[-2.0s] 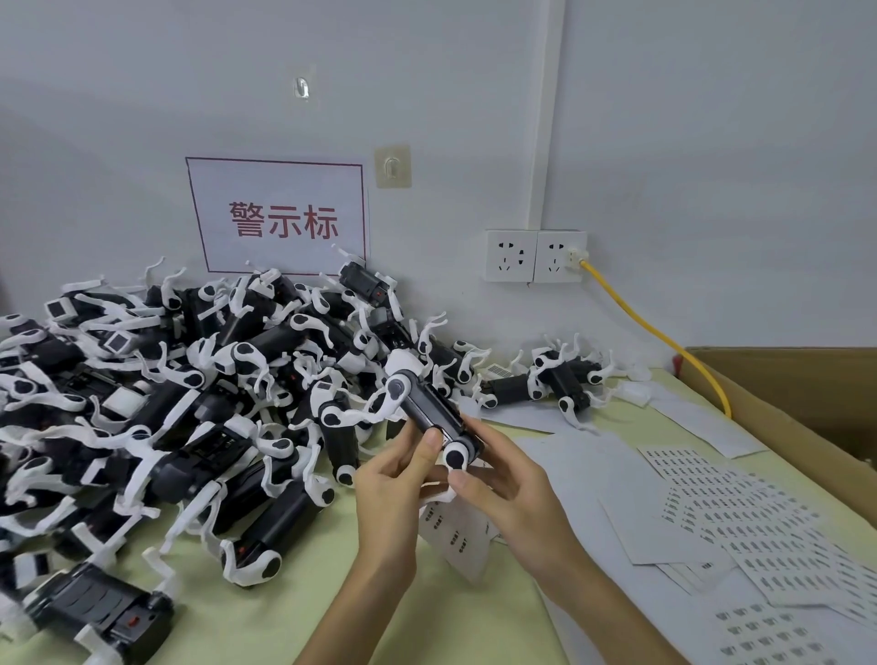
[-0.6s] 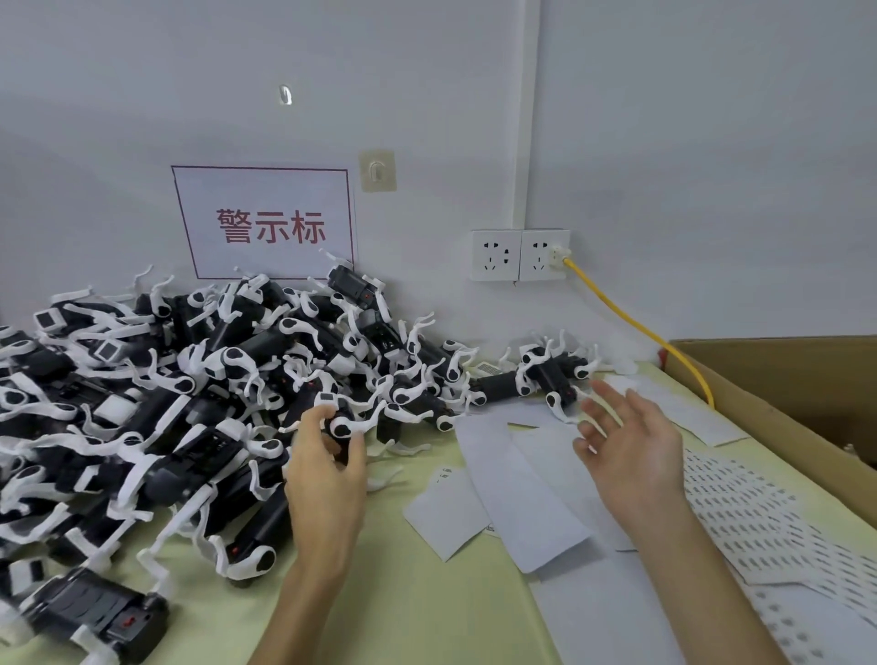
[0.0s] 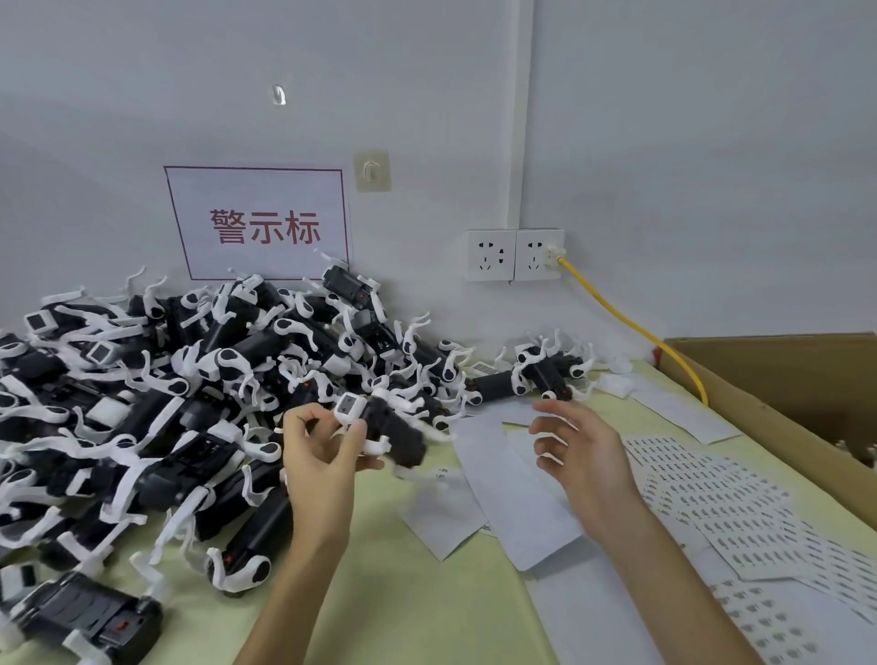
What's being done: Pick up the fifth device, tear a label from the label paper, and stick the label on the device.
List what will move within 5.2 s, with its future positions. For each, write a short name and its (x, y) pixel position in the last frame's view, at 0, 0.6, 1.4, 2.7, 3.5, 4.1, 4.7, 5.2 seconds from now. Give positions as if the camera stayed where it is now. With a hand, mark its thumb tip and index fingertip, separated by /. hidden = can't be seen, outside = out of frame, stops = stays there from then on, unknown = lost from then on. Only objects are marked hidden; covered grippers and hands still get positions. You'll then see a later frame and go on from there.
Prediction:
black and white robot dog toy: (385, 429) (433, 433) (440, 439) (434, 463) (423, 447) (449, 464) stops
white label sheet: (515, 491) (515, 491) hidden (507, 506) (476, 478) (494, 511) (492, 509) (490, 499)
left hand: (353, 426)/(333, 422) (391, 437)/(402, 414) (446, 438)/(461, 441) (428, 435)/(453, 448) (416, 433)/(448, 420) (449, 447)/(482, 445) (444, 451)/(475, 450) (443, 453)/(458, 458)
right hand: (550, 406)/(530, 409) (464, 434)/(418, 440) (440, 457)/(439, 443) (511, 482)/(497, 459) (475, 442)/(462, 424) (471, 441)/(480, 430) (474, 440)/(484, 438) (488, 441)/(482, 445)

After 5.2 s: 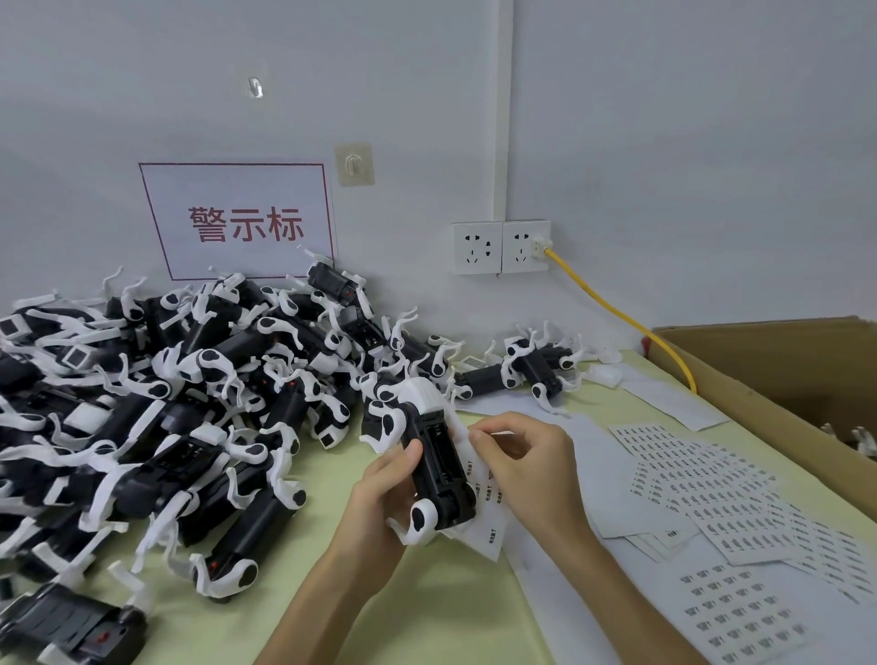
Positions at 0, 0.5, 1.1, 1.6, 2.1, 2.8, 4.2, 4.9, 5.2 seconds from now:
black and white robot dog toy: (434, 461) (435, 460) (437, 462) (407, 446) (427, 451) (429, 451) (380, 416) stops
white label sheet: (478, 494) (480, 493) (480, 491) (457, 445) (459, 442) (456, 442) (446, 448) stops
small white label sticker: hidden hidden hidden (491, 432) (474, 428) (470, 425) (442, 397) (410, 417) (405, 418)
left hand: (430, 448)/(447, 454) (432, 441)/(450, 451) (441, 446)/(460, 453) (418, 443)/(418, 427) (410, 432)/(451, 429) (413, 432)/(442, 430) (382, 420)/(398, 421) (403, 427)/(409, 426) (404, 424)/(422, 421)
right hand: (476, 435)/(470, 439) (467, 441)/(469, 440) (482, 434)/(475, 443) (499, 419)/(491, 423) (480, 431)/(477, 414) (473, 432)/(472, 417) (467, 432)/(436, 401) (435, 462)/(404, 422) (431, 469)/(398, 422)

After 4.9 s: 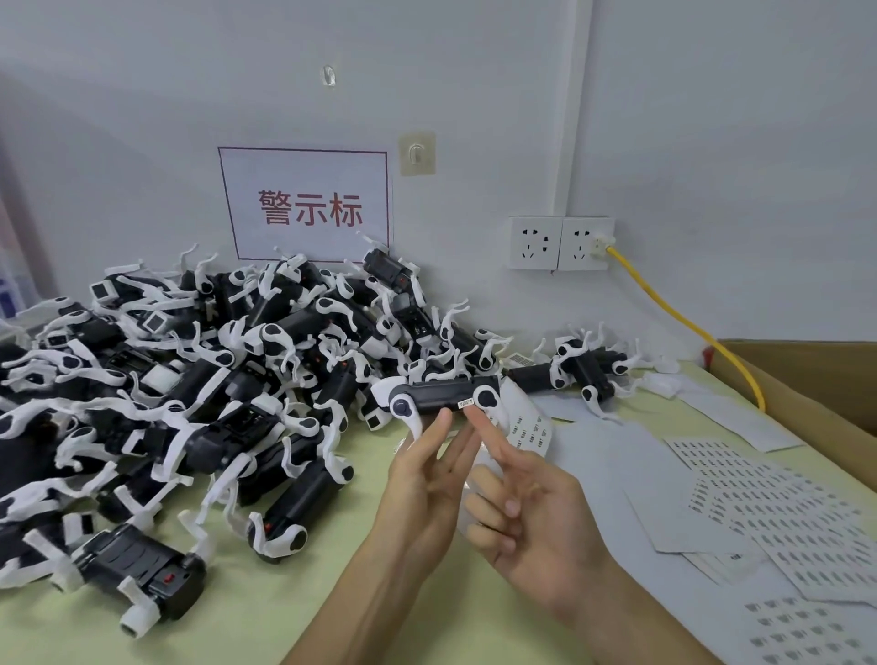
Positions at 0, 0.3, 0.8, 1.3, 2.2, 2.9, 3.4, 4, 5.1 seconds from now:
black and white robot dog toy: (438, 395) (438, 395) (436, 393) (434, 395) (430, 397) (428, 399) (424, 401) (404, 405) (451, 396)
small white label sticker: (466, 403) (463, 403) (460, 404) (457, 405) (455, 408) (453, 410) (451, 410) (428, 409) hidden
left hand: (457, 413)/(462, 413) (459, 410)/(476, 409) (466, 412)/(481, 430) (461, 407)/(480, 430) (461, 409)/(457, 437) (458, 410)/(443, 426) (451, 411)/(438, 423) (426, 412)/(427, 422) (467, 405)/(483, 412)
right hand: (490, 450)/(458, 408) (490, 455)/(453, 407) (494, 454)/(451, 411) (494, 449)/(450, 413) (490, 451)/(446, 416) (488, 452)/(444, 416) (488, 451)/(443, 419) (496, 453)/(445, 423) (496, 426)/(486, 396)

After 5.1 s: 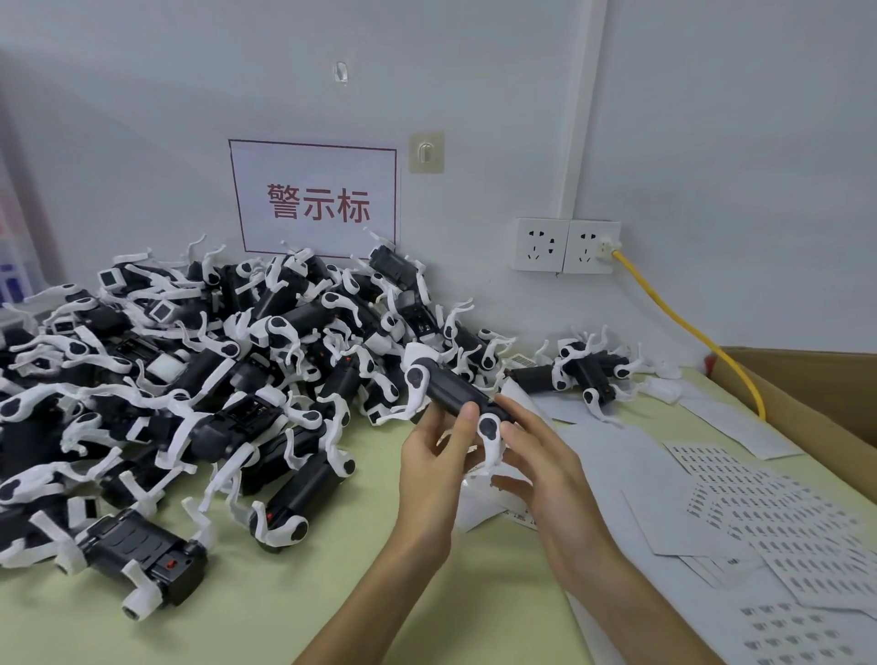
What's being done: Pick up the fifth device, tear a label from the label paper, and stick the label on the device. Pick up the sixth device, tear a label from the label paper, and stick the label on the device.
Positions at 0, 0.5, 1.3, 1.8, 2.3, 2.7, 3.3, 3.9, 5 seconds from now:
black and white robot dog toy: (455, 394) (461, 402) outside hidden hidden hidden hidden hidden hidden
black and white robot dog toy: (302, 492) (302, 492) (302, 492) (334, 498) (418, 480) (483, 435) (499, 411) (469, 405) (510, 429)
left hand: (470, 402)/(485, 410) (477, 414)/(482, 410) (417, 421)/(405, 392) (428, 444)/(445, 442) (508, 490)/(528, 497) (509, 485)/(528, 496) (468, 452)/(492, 404) (470, 407)/(476, 429) (518, 436)/(532, 432)
right hand: (498, 425)/(489, 394) (478, 441)/(487, 405) (837, 413)/(771, 384) (674, 390)/(641, 375) (488, 442)/(466, 474) (499, 427)/(498, 438) (512, 422)/(525, 403) (504, 431)/(503, 397) (522, 416)/(504, 423)

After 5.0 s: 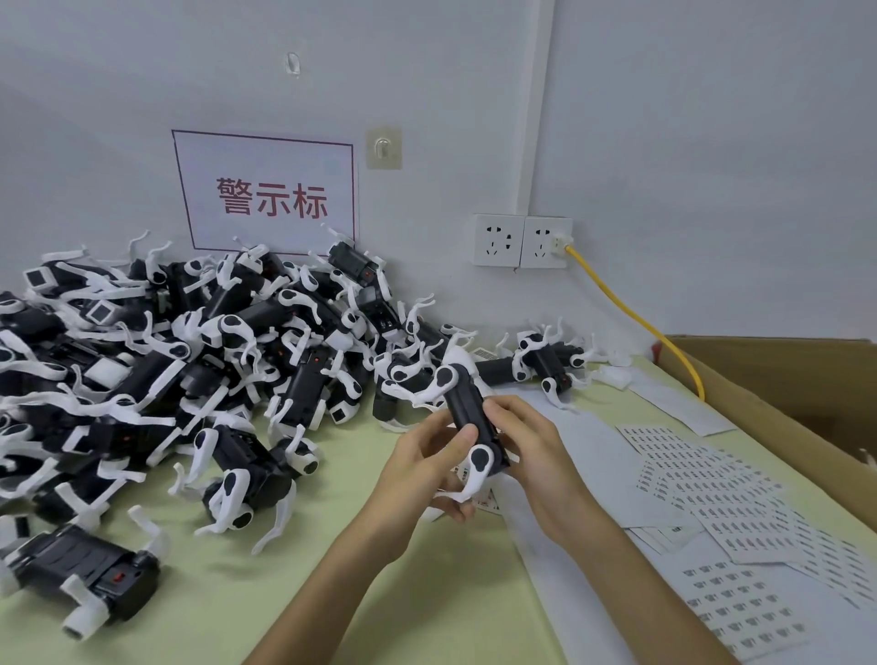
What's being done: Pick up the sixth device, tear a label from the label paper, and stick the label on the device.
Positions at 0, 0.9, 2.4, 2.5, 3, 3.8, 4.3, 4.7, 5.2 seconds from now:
black and white robot dog toy: (469, 414) (454, 414) (437, 413) (438, 413) (439, 417) (420, 394) (440, 408) (440, 408) (459, 418)
white label sheet: (469, 483) (469, 483) (467, 448) (467, 455) (465, 476) (462, 465) (471, 491) stops
small white label sticker: hidden hidden hidden hidden hidden (491, 407) (484, 408) (473, 407) (482, 413)
left hand: (479, 423)/(492, 418) (459, 409)/(473, 426) (436, 408)/(462, 416) (443, 409)/(465, 416) (441, 407)/(446, 432) (409, 390)/(443, 395) (429, 397)/(463, 408) (431, 399)/(455, 393) (456, 409)/(473, 400)
right hand: (482, 404)/(465, 412) (474, 411)/(461, 406) (467, 432)/(466, 417) (466, 434)/(464, 422) (469, 445)/(474, 458) (498, 414)/(489, 411) (487, 411)/(484, 407) (480, 414)/(473, 400) (481, 414)/(486, 416)

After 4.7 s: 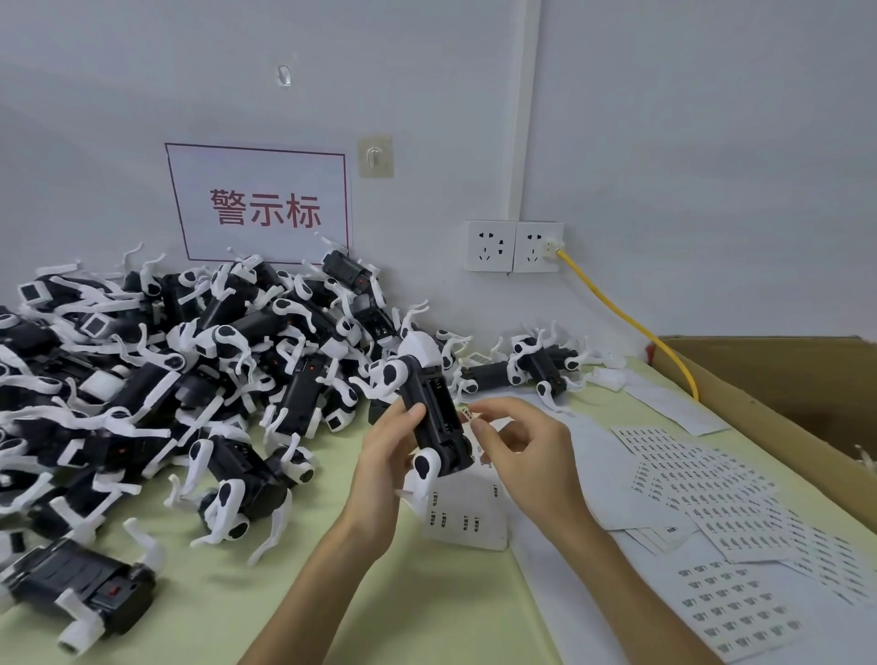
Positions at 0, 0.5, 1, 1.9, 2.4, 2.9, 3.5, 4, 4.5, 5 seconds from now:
black and white robot dog toy: (432, 414) (451, 423) (402, 396) (395, 392) (392, 393) (389, 396) (385, 401) (330, 395) (379, 389) (439, 396)
small white label sticker: (466, 413) (475, 418) (480, 404) (418, 400) (416, 402) (413, 406) (408, 409) (421, 413) (435, 417) (449, 420)
left hand: (424, 406)/(448, 399) (448, 415)/(465, 406) (398, 397)/(409, 409) (423, 406)/(438, 403) (421, 406)/(417, 419) (415, 408)/(405, 415) (400, 411)/(400, 425) (349, 399)/(352, 401) (397, 399)/(406, 426) (421, 397)/(455, 405)
right hand: (473, 419)/(466, 405) (474, 419)/(479, 421) (486, 407)/(479, 406) (442, 447)/(411, 408) (442, 446)/(409, 411) (441, 446)/(407, 414) (439, 444)/(405, 418) (475, 421)/(448, 387) (478, 423)/(444, 404) (465, 412)/(448, 396)

